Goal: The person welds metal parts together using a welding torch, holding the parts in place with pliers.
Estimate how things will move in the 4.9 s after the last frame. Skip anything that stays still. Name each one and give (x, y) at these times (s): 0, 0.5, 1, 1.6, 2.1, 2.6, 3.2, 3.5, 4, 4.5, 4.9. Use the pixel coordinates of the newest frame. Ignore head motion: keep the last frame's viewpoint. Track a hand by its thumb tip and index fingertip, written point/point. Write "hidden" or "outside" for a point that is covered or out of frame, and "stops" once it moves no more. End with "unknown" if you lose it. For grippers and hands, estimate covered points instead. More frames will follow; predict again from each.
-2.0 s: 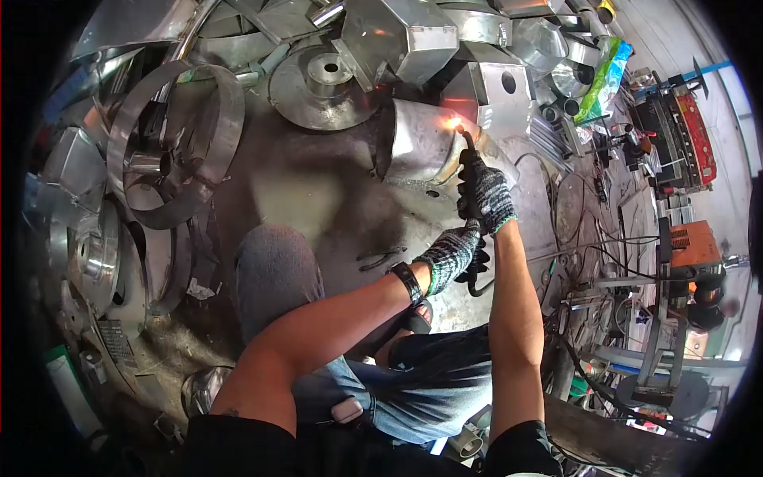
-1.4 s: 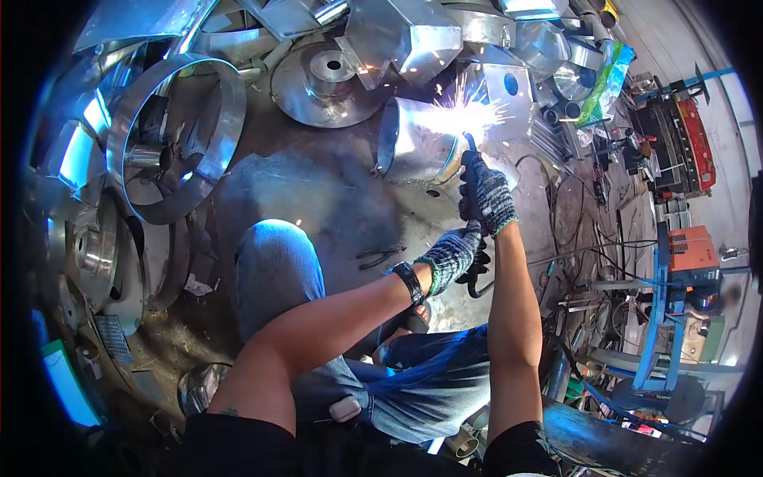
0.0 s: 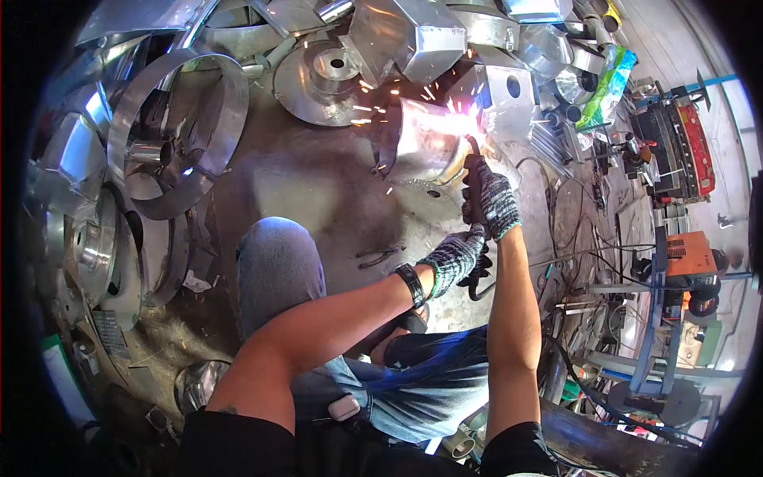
right hand: (478, 154)/(465, 175) (476, 154)/(467, 180) (476, 155)/(469, 182) (482, 157)/(470, 176) (476, 155)/(468, 184) (476, 158)/(466, 185) (479, 157)/(467, 180) (467, 169)/(463, 176) (465, 175)/(467, 177) (474, 167)/(465, 179) (472, 171)/(465, 176)

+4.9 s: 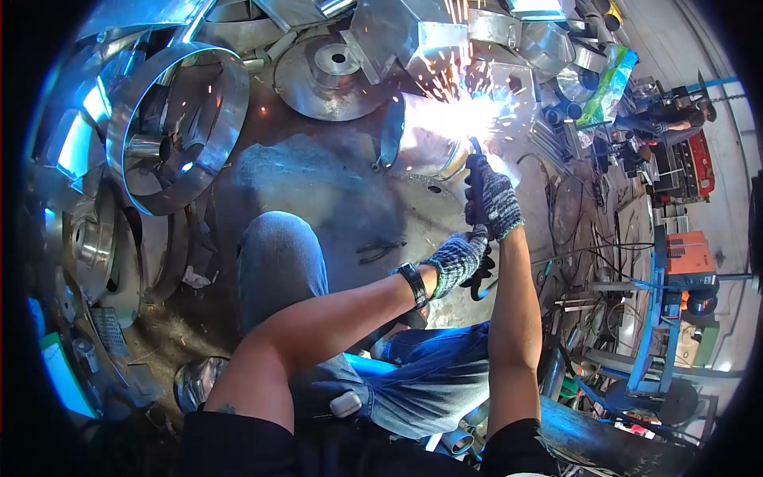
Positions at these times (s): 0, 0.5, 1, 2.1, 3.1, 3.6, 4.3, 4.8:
right hand: (475, 166)/(468, 170) (469, 180)/(471, 163) (474, 173)/(466, 171) (467, 194)/(469, 163) (470, 182)/(468, 175) (468, 189)/(468, 174) (470, 174)/(466, 176) (470, 186)/(467, 177)

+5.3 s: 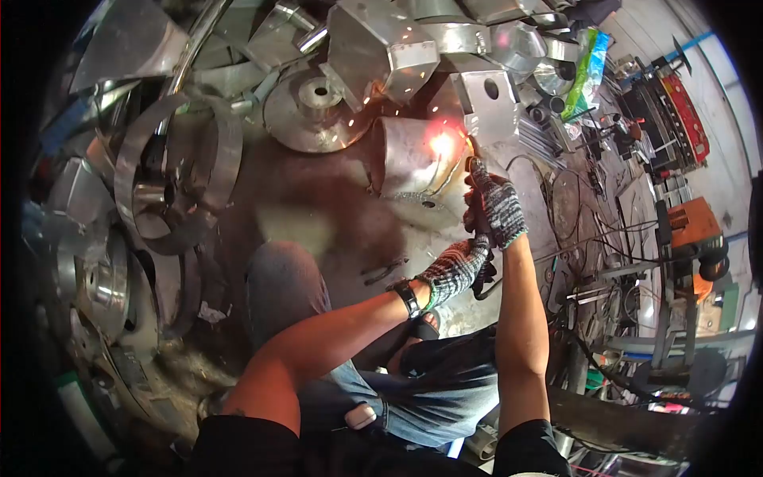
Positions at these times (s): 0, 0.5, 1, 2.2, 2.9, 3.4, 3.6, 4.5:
black welding torch: (478, 175) (601, 243) (586, 258) (571, 250) (571, 254) (568, 254) (564, 254) (545, 244)
left hand: (484, 244)/(486, 261) (627, 452)/(654, 431) (641, 451)/(658, 421) (516, 456)/(543, 393) (556, 403)/(559, 394) (602, 407)/(595, 409) (611, 409)/(605, 410) (482, 450)/(513, 421)
right hand: (471, 168)/(469, 183) (587, 244)/(586, 234) (575, 260)/(576, 257) (563, 254)/(564, 246) (561, 259)/(568, 255) (561, 265)/(567, 256) (558, 264)/(565, 253) (535, 247)/(542, 242)

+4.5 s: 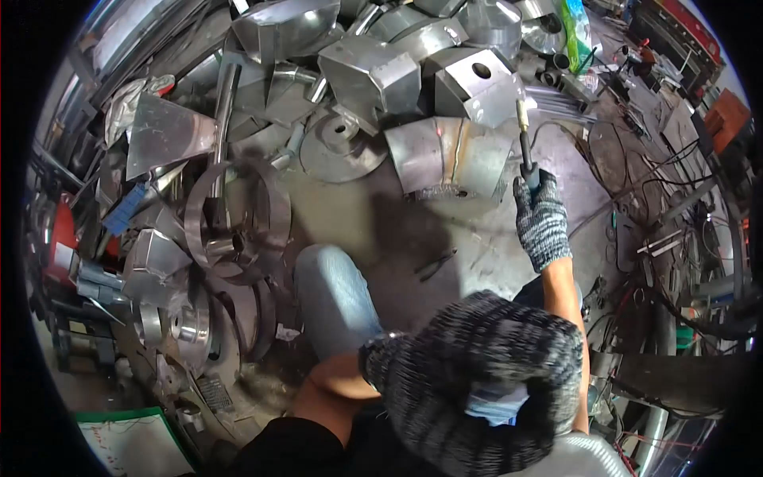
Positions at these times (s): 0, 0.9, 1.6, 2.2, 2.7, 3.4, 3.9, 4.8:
black welding torch: (531, 176) (465, 167) (456, 164) stops
left hand: (417, 361)/(466, 338) (465, 431)/(486, 408) (466, 203)/(473, 198) (462, 198)/(466, 192) (460, 199)/(463, 192) (465, 200)/(467, 189) (464, 199)/(469, 194) (468, 205)/(467, 192)
right hand: (517, 182)/(531, 177) (457, 164)/(467, 186) (459, 171)/(455, 161) (457, 175)/(451, 157) (460, 178)/(451, 159) (436, 158)/(456, 174) (463, 184)/(454, 160) (454, 174)/(455, 165)

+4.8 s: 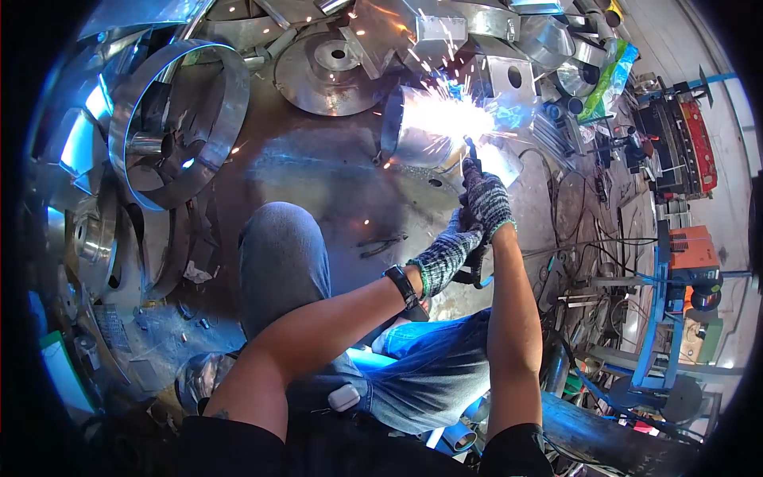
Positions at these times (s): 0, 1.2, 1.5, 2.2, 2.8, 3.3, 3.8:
black welding torch: (471, 172) (473, 172) (471, 173) (540, 164) (503, 171) (473, 175) (473, 175)
left hand: (483, 231)/(479, 212) (485, 229)/(482, 216) (483, 234)/(479, 222) (494, 194)/(497, 189) (485, 219)/(492, 215) (476, 215)/(478, 216) (477, 216)/(477, 211)
right hand: (464, 177)/(467, 167) (467, 183)/(467, 165) (467, 184)/(464, 163) (521, 163)/(528, 152) (506, 162)/(488, 173) (467, 169)/(463, 175) (464, 178)/(467, 169)

